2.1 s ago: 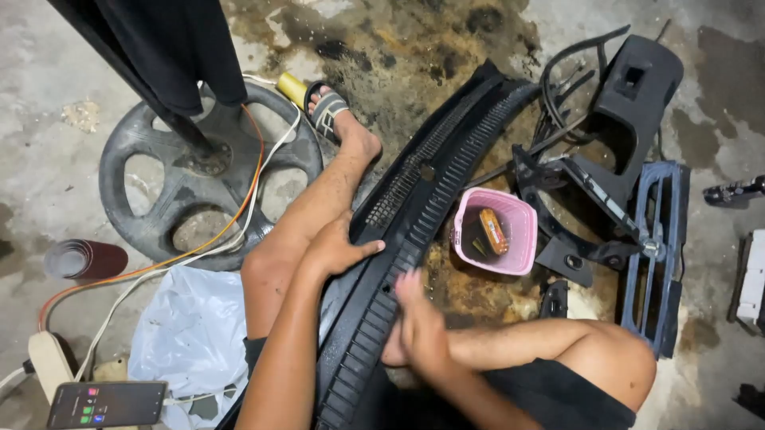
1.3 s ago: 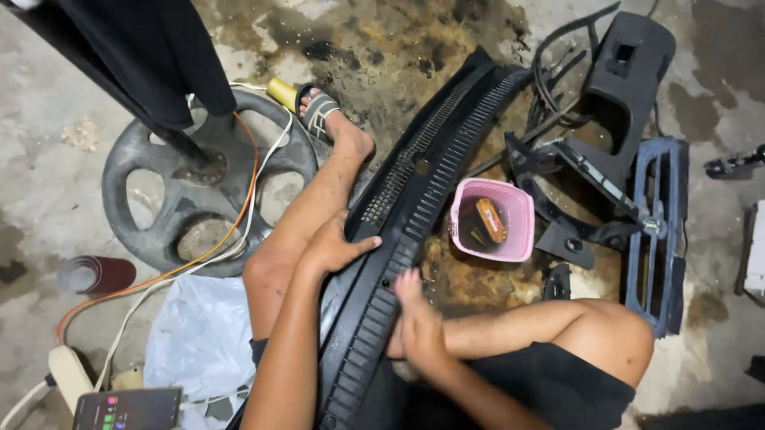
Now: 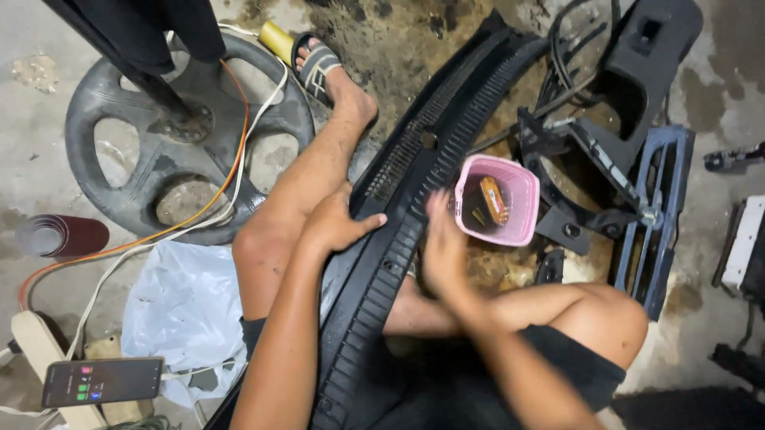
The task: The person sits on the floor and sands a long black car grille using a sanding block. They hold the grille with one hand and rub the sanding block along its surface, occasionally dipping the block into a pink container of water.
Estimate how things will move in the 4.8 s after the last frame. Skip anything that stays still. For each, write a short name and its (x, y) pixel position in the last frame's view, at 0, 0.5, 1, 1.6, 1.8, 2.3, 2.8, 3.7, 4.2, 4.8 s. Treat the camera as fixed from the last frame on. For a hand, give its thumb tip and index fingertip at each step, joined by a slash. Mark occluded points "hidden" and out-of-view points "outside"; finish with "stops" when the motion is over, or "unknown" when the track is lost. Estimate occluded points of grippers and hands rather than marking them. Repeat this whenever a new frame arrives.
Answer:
reddish-brown sandpaper piece: (435, 198) (436, 195) (448, 174) (502, 129) (511, 163) (484, 188) (412, 246) (467, 239) (464, 238) (462, 242)
right hand: (436, 218)/(438, 193) (437, 215)/(442, 189) (448, 190)/(446, 170) (515, 133)/(520, 118) (523, 168)/(521, 146) (492, 191)/(489, 173) (417, 272)/(404, 247) (480, 241)/(470, 221) (476, 239)/(466, 221) (470, 236)/(462, 227)

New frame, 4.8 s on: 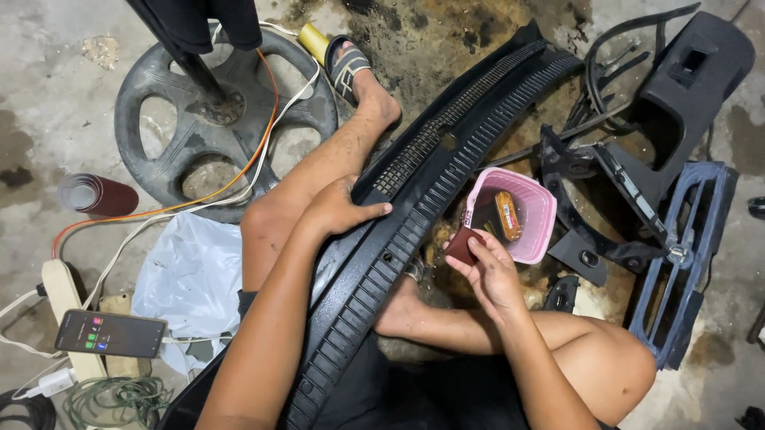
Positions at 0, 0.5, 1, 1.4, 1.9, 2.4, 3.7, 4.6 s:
reddish-brown sandpaper piece: (464, 246) (455, 251) (460, 247) (506, 212) (488, 228) (483, 190) (419, 184) (400, 209)
left hand: (389, 210)/(369, 192) (380, 204)/(363, 189) (375, 193)/(364, 186) (382, 188)/(369, 191) (398, 201)/(373, 201) stops
right hand: (472, 241)/(466, 231) (459, 243)/(456, 235) (465, 239)/(463, 231) (502, 208)/(505, 199) (480, 228)/(482, 215) (483, 188)/(484, 178) (427, 197)/(414, 196) (409, 221)/(394, 222)

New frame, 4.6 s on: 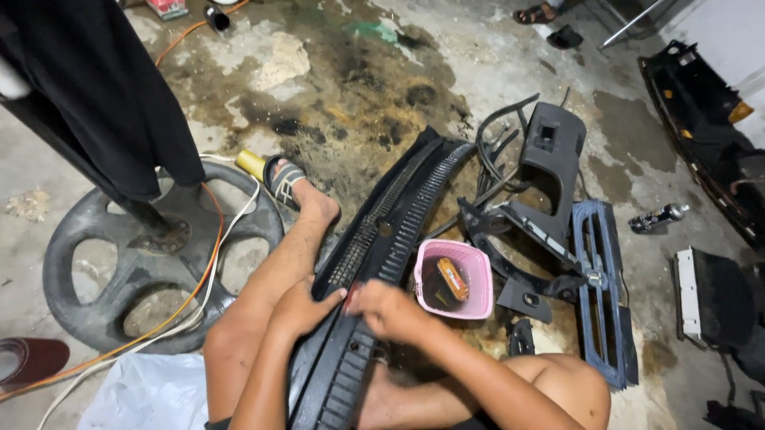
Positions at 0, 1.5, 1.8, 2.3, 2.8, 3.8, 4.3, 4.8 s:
reddish-brown sandpaper piece: (354, 299) (339, 334) (341, 334) (327, 365) (334, 358) (356, 307) (323, 385) (351, 307)
left hand: (346, 293)/(327, 288) (344, 291)/(325, 289) (343, 291)/(324, 288) (344, 292)/(323, 285) (346, 291)/(318, 275) (344, 292)/(324, 284) (347, 290)/(316, 273) (344, 291)/(323, 287)
right hand: (364, 308)/(351, 312) (343, 342)/(337, 346) (345, 344)/(342, 347) (329, 387)/(326, 390) (345, 373)/(335, 374) (360, 318)/(351, 323) (333, 408)/(319, 404) (351, 320)/(349, 325)

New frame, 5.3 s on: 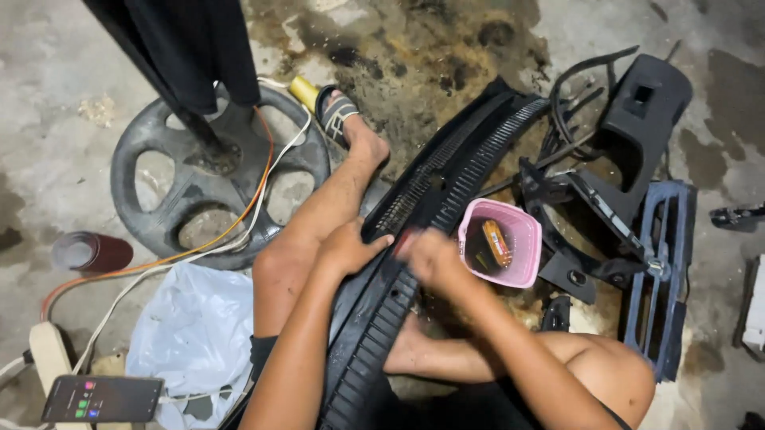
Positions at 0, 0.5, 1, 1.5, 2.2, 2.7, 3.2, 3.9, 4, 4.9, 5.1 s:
reddish-brown sandpaper piece: (408, 244) (499, 232) (505, 239) (490, 244) (484, 239) (458, 281) (448, 291) (450, 287) (450, 286) (443, 293) (445, 296)
left hand: (394, 239)/(371, 230) (393, 238)/(370, 233) (392, 236)/(378, 232) (389, 235)/(374, 229) (392, 240)/(363, 198) (456, 279)/(463, 267) (442, 272)/(443, 279) (449, 285)/(445, 278) (445, 277)/(446, 273) (447, 282)/(446, 280) (446, 281)/(454, 279)
right hand: (411, 253)/(409, 260) (507, 235)/(510, 218) (512, 239)/(513, 224) (484, 245)/(496, 232) (484, 243)/(499, 231) (456, 286)/(459, 268) (449, 294)/(446, 276) (444, 287)/(456, 279) (445, 284)/(460, 280) (450, 288)/(460, 296) (450, 287)/(455, 295)

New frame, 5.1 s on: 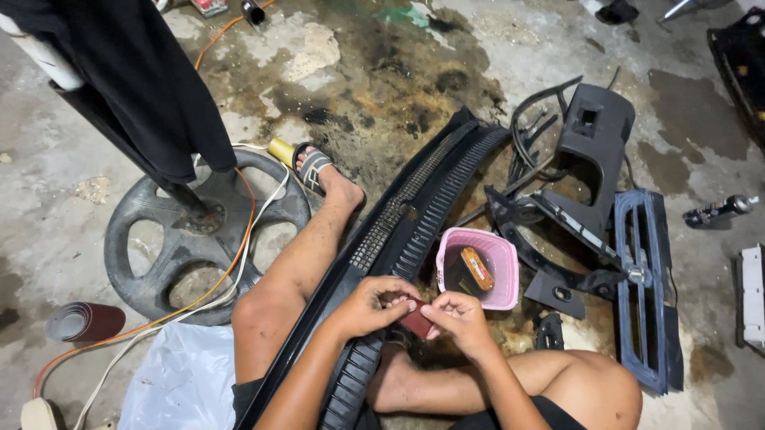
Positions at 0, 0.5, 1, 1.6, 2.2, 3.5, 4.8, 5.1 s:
reddish-brown sandpaper piece: (417, 319) (415, 326) (411, 326) (415, 320) (416, 295) (414, 302) (480, 265) (468, 274)
left hand: (413, 303)/(420, 300) (414, 313)/(407, 309) (414, 305)/(396, 311) (421, 302)/(415, 285) (412, 295)/(415, 289) (412, 288)/(423, 288) (354, 262)/(339, 250) (357, 264)/(342, 257)
right hand: (424, 311)/(430, 317) (419, 320)/(433, 318) (414, 320)/(430, 320) (415, 316)/(424, 314) (418, 306)/(426, 302) (425, 296)/(416, 282) (485, 260)/(484, 256) (469, 269)/(468, 262)

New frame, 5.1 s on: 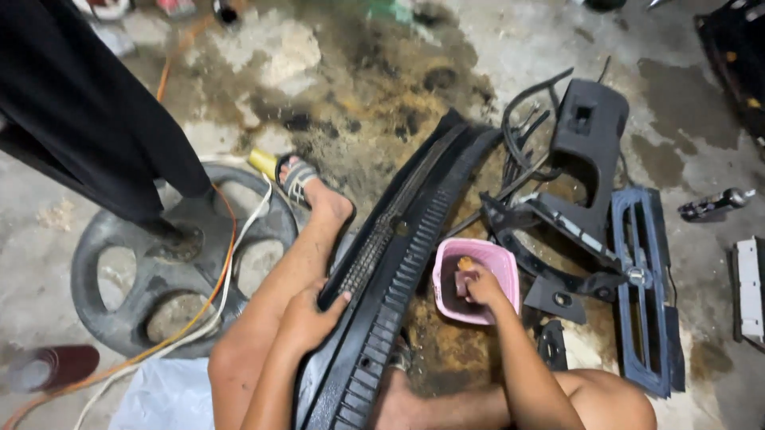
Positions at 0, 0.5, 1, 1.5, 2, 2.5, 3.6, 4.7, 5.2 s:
long black car grille: (362, 295) (364, 294) (359, 304) (364, 300) (365, 303) (364, 307) (370, 310) (367, 306) (367, 304)
reddish-brown sandpaper piece: (465, 283) (462, 275) (472, 270) (378, 299) (395, 248) (390, 274) (405, 251) (407, 239) (404, 248)
right hand: (465, 278)/(464, 271) (462, 273)/(461, 265) (468, 265)/(473, 256) (392, 311)/(372, 311) (403, 255)/(386, 254) (401, 287)/(384, 282) (403, 261)/(401, 250) (411, 248)/(405, 242) (410, 264)/(397, 250)

